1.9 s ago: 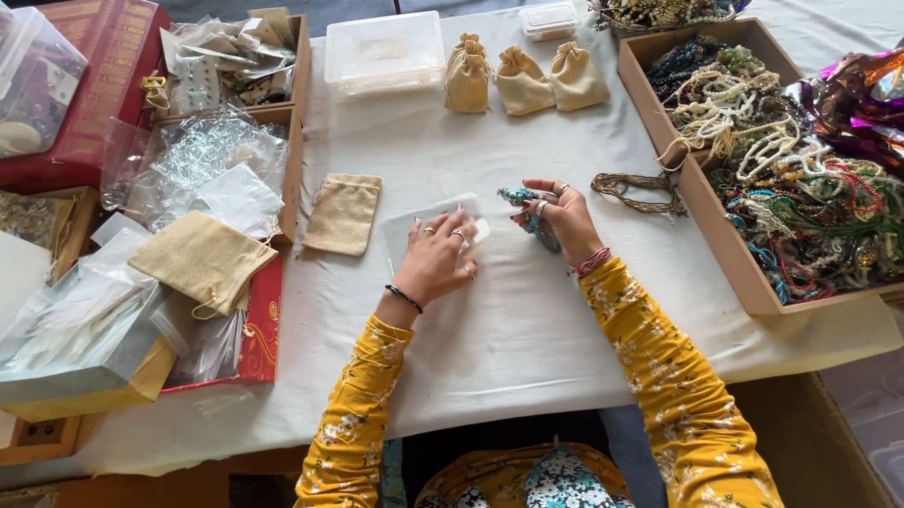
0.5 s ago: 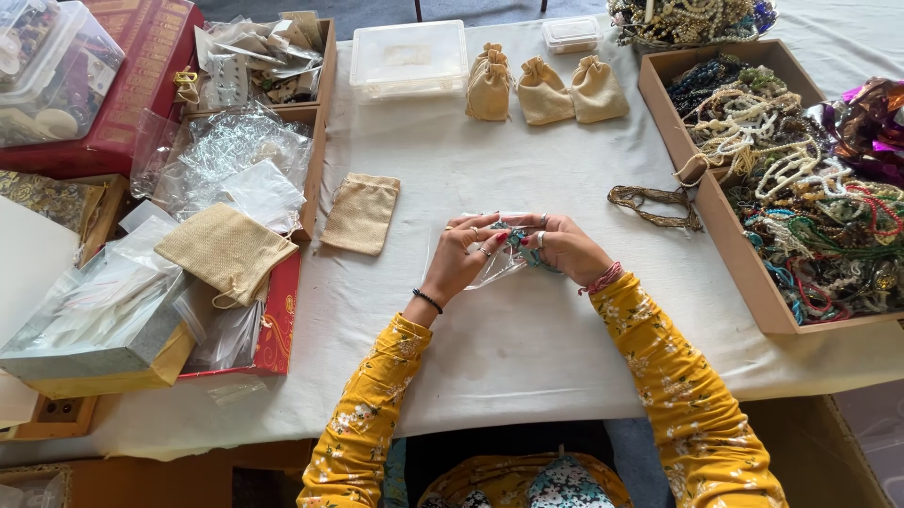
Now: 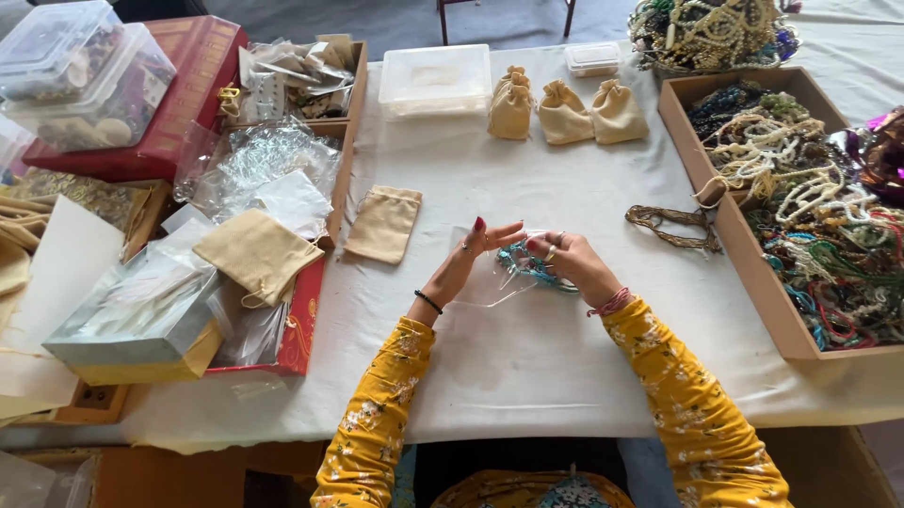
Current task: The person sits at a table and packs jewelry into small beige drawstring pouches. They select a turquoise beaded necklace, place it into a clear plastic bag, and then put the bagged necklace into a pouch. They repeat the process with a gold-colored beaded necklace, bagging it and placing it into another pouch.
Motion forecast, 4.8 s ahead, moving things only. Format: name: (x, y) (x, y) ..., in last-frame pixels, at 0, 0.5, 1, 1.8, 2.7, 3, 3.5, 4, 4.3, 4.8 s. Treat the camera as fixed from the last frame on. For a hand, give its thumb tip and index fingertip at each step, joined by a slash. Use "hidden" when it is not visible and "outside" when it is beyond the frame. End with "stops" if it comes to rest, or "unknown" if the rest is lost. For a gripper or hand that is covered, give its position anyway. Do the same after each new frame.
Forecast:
turquoise beaded necklace: (528, 264) (538, 259) (547, 265) (547, 268) (527, 242) (534, 251) (549, 266) (529, 257) (524, 255) (496, 234)
clear plastic bag: (494, 268) (496, 255) (510, 264) (524, 255) (510, 241) (516, 245) (535, 254) (515, 243) (509, 242) (496, 229)
left hand: (480, 219)/(522, 224) (463, 213)/(454, 206) (499, 243)/(531, 247) (515, 254)/(528, 243) (499, 248)/(514, 225) (507, 258)/(526, 232) (482, 237)/(532, 220) (449, 213)/(521, 207) (451, 215)/(518, 209) (450, 220)/(505, 200)
right hand: (536, 243)/(524, 239) (545, 248)/(527, 230) (549, 244)/(536, 227) (566, 225)/(559, 216) (572, 233)/(559, 222) (574, 227)/(560, 226) (557, 230)/(546, 236) (516, 202)/(514, 204) (521, 230)/(509, 218) (533, 223)/(522, 218)

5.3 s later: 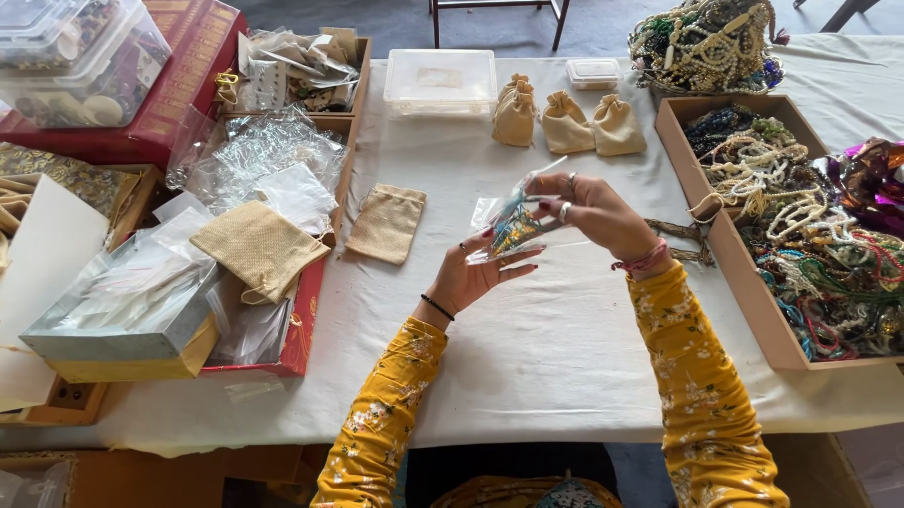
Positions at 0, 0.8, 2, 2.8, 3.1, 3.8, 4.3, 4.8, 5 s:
turquoise beaded necklace: (513, 226) (497, 258) (510, 217) (512, 241) (507, 241) (505, 254) (507, 263) (510, 255) (508, 254)
clear plastic bag: (510, 223) (497, 253) (515, 192) (513, 211) (508, 207) (512, 223) (511, 235) (513, 229) (516, 227)
left hand: (487, 230)/(518, 215) (469, 236)/(465, 228) (464, 214)/(484, 197) (498, 232)/(512, 226) (497, 235)/(508, 229) (489, 220)/(505, 217) (489, 218)/(508, 223) (487, 225)/(498, 220) (484, 221)/(496, 220)
right hand: (549, 204)/(529, 190) (537, 262)/(526, 245) (554, 224)/(549, 216) (560, 222)/(554, 219) (550, 233)/(540, 230) (541, 239)/(533, 236) (549, 233)/(539, 228) (560, 224)/(547, 219) (557, 226)/(543, 222)

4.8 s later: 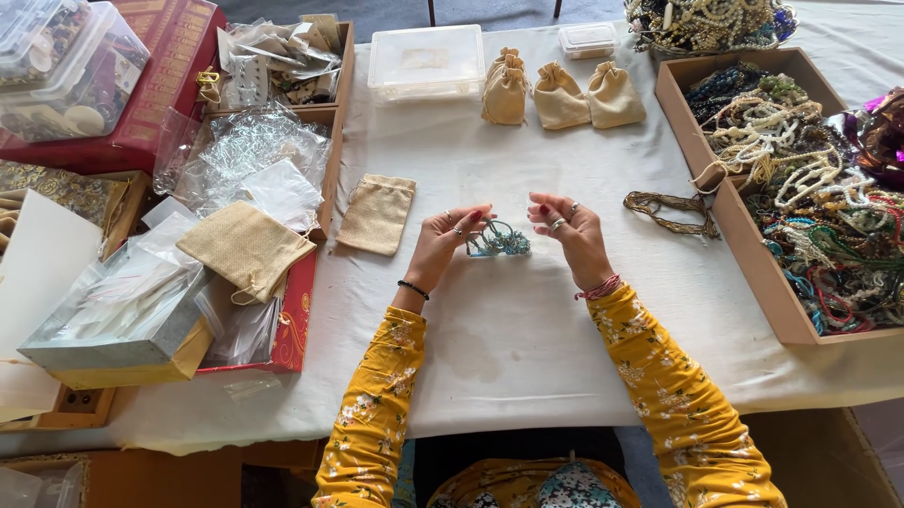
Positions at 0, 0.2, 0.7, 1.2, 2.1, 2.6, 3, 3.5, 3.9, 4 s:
left hand: (472, 212)/(484, 206) (468, 208)/(482, 206) (455, 203)/(445, 201) (481, 224)/(479, 192) (482, 223)/(480, 198) (470, 209)/(471, 186) (471, 217)/(475, 185) (482, 219)/(475, 180) (480, 212)/(478, 198) (479, 210)/(477, 203)
right hand: (546, 205)/(533, 201) (544, 208)/(531, 205) (547, 222)/(532, 213) (528, 230)/(525, 195) (546, 220)/(536, 197) (540, 212)/(536, 189) (538, 225)/(532, 190) (539, 219)/(537, 185) (548, 207)/(544, 193) (549, 208)/(544, 196)

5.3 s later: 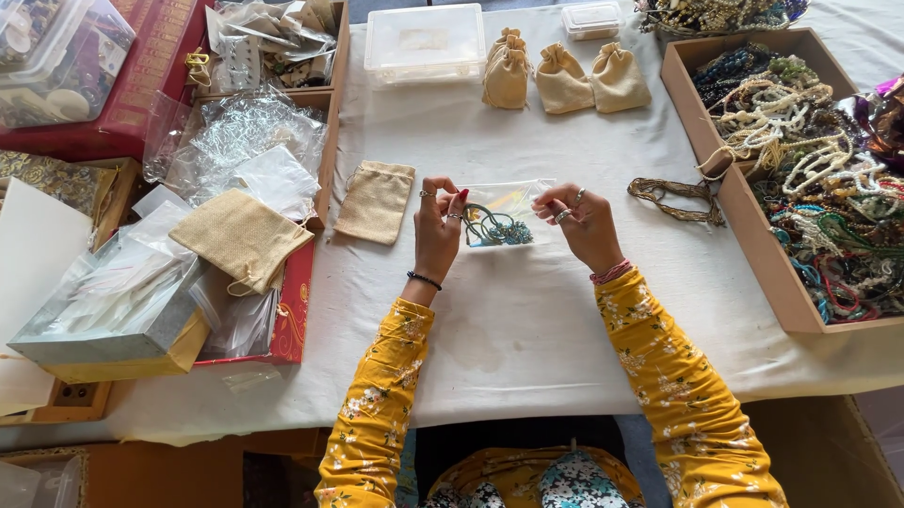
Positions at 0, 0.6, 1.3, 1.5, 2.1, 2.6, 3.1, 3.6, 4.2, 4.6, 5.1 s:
turquoise beaded necklace: (496, 229) (510, 225) (511, 217) (514, 218) (500, 231) (504, 235) (503, 229) (506, 230) (524, 215) (526, 214) (518, 214)
clear plastic bag: (500, 216) (512, 213) (512, 210) (515, 215) (505, 227) (508, 235) (508, 231) (510, 232) (524, 216) (526, 217) (518, 217)
beige drawstring pouch: (374, 202) (374, 202) (374, 202) (374, 202) (374, 202) (374, 202) (374, 202) (374, 202) (374, 206) (410, 207) (437, 227)
left hand: (463, 192)/(451, 187) (488, 217)/(487, 196) (487, 212)/(488, 183) (486, 209)/(490, 193) (478, 201)/(479, 195) (490, 204)/(503, 204) (491, 203)/(505, 198) (485, 200)/(492, 209) (416, 201)/(407, 197) (432, 198)/(428, 205) (486, 253)/(461, 240)
right hand: (551, 203)/(543, 194) (554, 210)/(543, 185) (552, 210)/(548, 190) (555, 204)/(556, 189) (544, 217)/(529, 211) (520, 238)/(515, 241) (516, 241)/(513, 238) (521, 236)/(510, 227) (536, 219)/(530, 208) (535, 217)/(527, 204) (528, 216)/(523, 196)

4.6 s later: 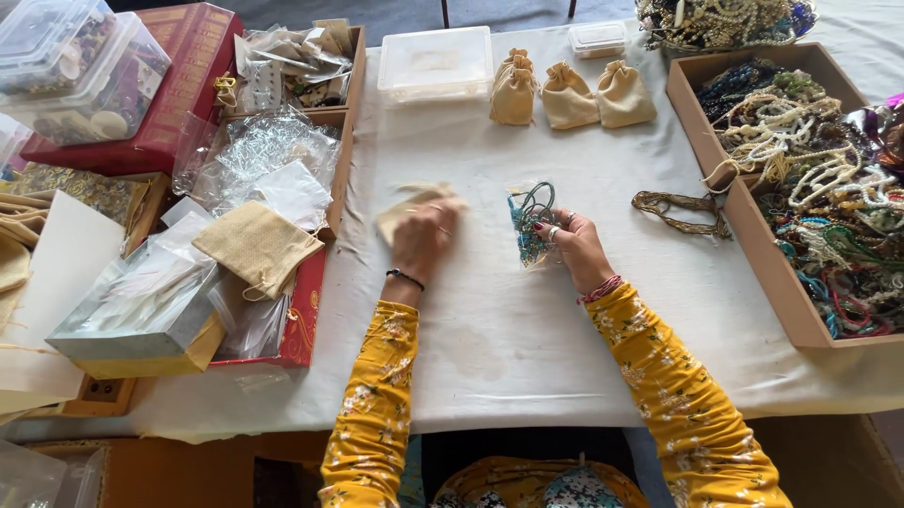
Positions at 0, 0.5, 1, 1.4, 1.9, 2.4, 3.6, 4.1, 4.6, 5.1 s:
turquoise beaded necklace: (533, 223) (525, 223) (514, 240) (508, 268) (506, 275) (507, 261) (512, 251) (513, 260) hidden hidden
clear plastic bag: (533, 226) (525, 226) (514, 243) (509, 269) (510, 278) (510, 262) (516, 252) (514, 261) hidden hidden
beige drawstring pouch: (420, 216) (445, 235) (445, 237) (446, 234) (449, 233) (454, 219) (469, 221) (468, 214) (472, 219) (466, 229)
left hand: (442, 208)/(438, 214) (493, 261)/(469, 248) (475, 230)/(472, 231) (477, 225)/(472, 228) (494, 234)/(491, 232) (495, 236)/(495, 230) (498, 237)/(498, 226) (504, 242)/(509, 230) (509, 247)/(512, 238) (505, 244)/(504, 240)
right hand: (541, 227)/(534, 214) (535, 225)/(530, 206) (529, 243)/(517, 197) (521, 268)/(495, 239) (510, 263)/(492, 244) (514, 251)/(497, 236) (525, 241)/(513, 223) (518, 245)/(508, 231) stops

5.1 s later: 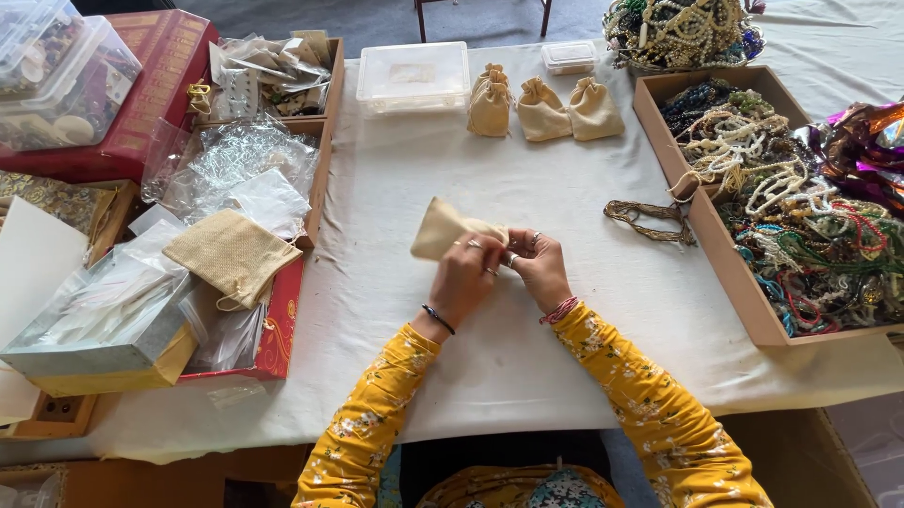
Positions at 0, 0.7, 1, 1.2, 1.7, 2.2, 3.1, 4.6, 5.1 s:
beige drawstring pouch: (456, 234) (471, 269) (475, 290) (469, 290) (477, 290) (479, 264) (492, 249) (476, 255) (487, 262)
left hand: (495, 249)/(494, 245) (480, 259)/(475, 236) (495, 275)/(476, 261) (491, 271)/(473, 239) (489, 251)/(496, 266) (471, 233)/(476, 223) (442, 211)/(450, 215) (405, 207)/(409, 224) (493, 248)/(491, 227)
right hand: (503, 254)/(499, 234) (515, 250)/(502, 241) (509, 250)/(497, 247) (502, 259)/(488, 250) (507, 266)/(493, 253) (514, 239)/(504, 226) (524, 226)/(520, 224) (517, 236)/(516, 223) (497, 265)/(500, 249)

